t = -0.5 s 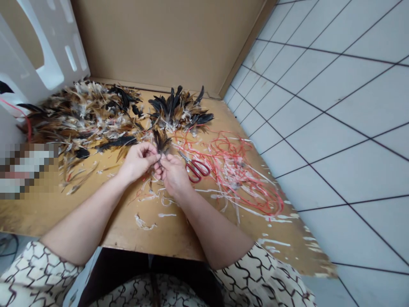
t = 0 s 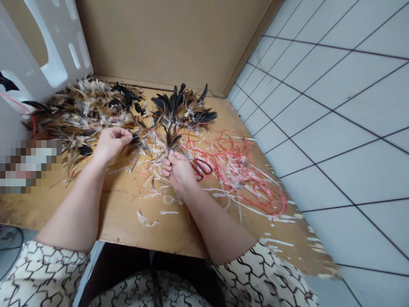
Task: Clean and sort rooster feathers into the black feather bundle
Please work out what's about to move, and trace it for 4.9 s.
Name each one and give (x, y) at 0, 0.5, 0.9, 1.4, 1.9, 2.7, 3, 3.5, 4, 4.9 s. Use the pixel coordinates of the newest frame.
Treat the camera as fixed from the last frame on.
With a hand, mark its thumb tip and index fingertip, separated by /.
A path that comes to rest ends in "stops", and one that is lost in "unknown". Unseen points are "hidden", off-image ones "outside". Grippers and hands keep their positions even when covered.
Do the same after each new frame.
small bunch of black and brown feathers: (171, 141) (169, 142) (172, 139) (170, 139) (168, 139) (156, 143) (155, 145) (162, 141) (174, 137) (184, 135)
thin brown feather: hidden (131, 137) (142, 138) (136, 134) (151, 146) hidden hidden hidden hidden hidden
left hand: (133, 138)/(131, 138) (126, 145)/(128, 146) (137, 141)/(134, 137) (122, 133)/(123, 129) (140, 149)/(141, 147) (146, 151)/(147, 147) (146, 149)/(144, 144) (155, 146)/(153, 143) (165, 166)/(161, 164) (149, 138)/(146, 144)
right hand: (165, 148)/(168, 156) (163, 149)/(165, 156) (167, 146)/(167, 154) (165, 147)/(166, 155) (163, 146)/(164, 155) (154, 150)/(157, 159) (153, 151)/(158, 162) (157, 148)/(159, 157) (167, 144)/(167, 151) (175, 144)/(176, 148)

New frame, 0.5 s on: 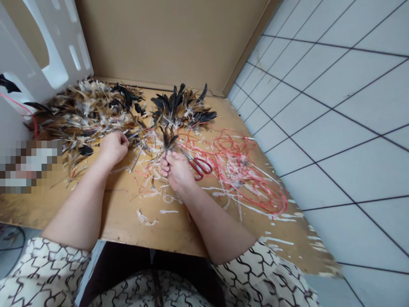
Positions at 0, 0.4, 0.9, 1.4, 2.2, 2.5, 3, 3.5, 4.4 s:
small bunch of black and brown feathers: (169, 142) (172, 139) (169, 139) (167, 139) (156, 143) (154, 144) (161, 141) (174, 137) (184, 135)
thin brown feather: (131, 137) (142, 138) (135, 134) (150, 146) hidden hidden hidden hidden hidden
left hand: (126, 145)/(128, 146) (137, 140)/(134, 137) (121, 133)/(122, 129) (140, 149)/(141, 146) (146, 151)/(146, 146) (146, 149)/(143, 144) (155, 146)/(153, 142) (164, 166)/(161, 164) (148, 137)/(146, 144)
right hand: (162, 148)/(164, 155) (166, 146)/(167, 154) (165, 146)/(165, 154) (162, 145)/(163, 154) (154, 150)/(157, 159) (152, 151)/(158, 161) (157, 148)/(159, 156) (166, 144)/(167, 151) (174, 143)/(175, 147)

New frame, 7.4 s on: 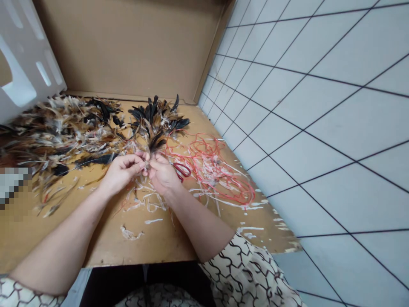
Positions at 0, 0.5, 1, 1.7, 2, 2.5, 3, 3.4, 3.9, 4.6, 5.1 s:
small bunch of black and brown feathers: (155, 143) (184, 133) (169, 138) (171, 137) (181, 133) (186, 131) (173, 136) (153, 144) (131, 151) (140, 155) (133, 148)
left hand: (151, 166)/(144, 172) (127, 155)/(124, 156) (128, 152)/(122, 155) (147, 167)/(144, 172) (149, 174)/(142, 179) (139, 164)/(138, 171) (137, 160)/(136, 157) (164, 166)/(149, 163) (150, 160)/(139, 166) (159, 162)/(153, 160) (150, 149)/(140, 160)
right hand: (144, 156)/(147, 159) (170, 146)/(173, 145) (158, 151)/(161, 151) (160, 149)/(164, 151) (169, 147)/(174, 148) (174, 145)/(178, 146) (162, 149)/(167, 150) (146, 154)/(154, 159) (137, 162)/(140, 169) (158, 148)/(155, 149) (152, 152)/(153, 149)

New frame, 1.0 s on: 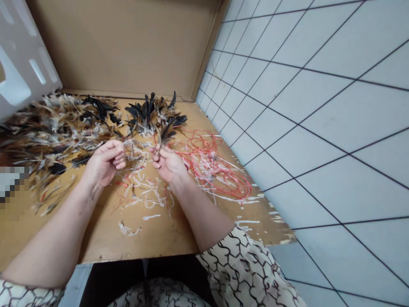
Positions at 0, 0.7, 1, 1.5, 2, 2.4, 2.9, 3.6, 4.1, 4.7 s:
small bunch of black and brown feathers: (166, 134) (168, 133) (178, 129) (183, 127) (170, 132) (149, 140) (128, 148) (137, 151) (130, 145) (128, 145)
left hand: (125, 148)/(118, 152) (144, 163)/(141, 169) (146, 170)/(139, 176) (137, 161)/(136, 168) (134, 157)/(133, 154) (161, 162)/(146, 160) (147, 156)/(136, 162) (156, 158)/(151, 157) (147, 146)/(137, 157) (145, 145)/(137, 154)
right hand: (155, 148)/(158, 147) (157, 145)/(161, 147) (167, 144)/(171, 144) (171, 141)/(175, 142) (160, 145)/(164, 146) (143, 151)/(151, 155) (134, 158)/(137, 165) (155, 144)/(152, 145) (149, 148)/(150, 145) (146, 155)/(146, 155)

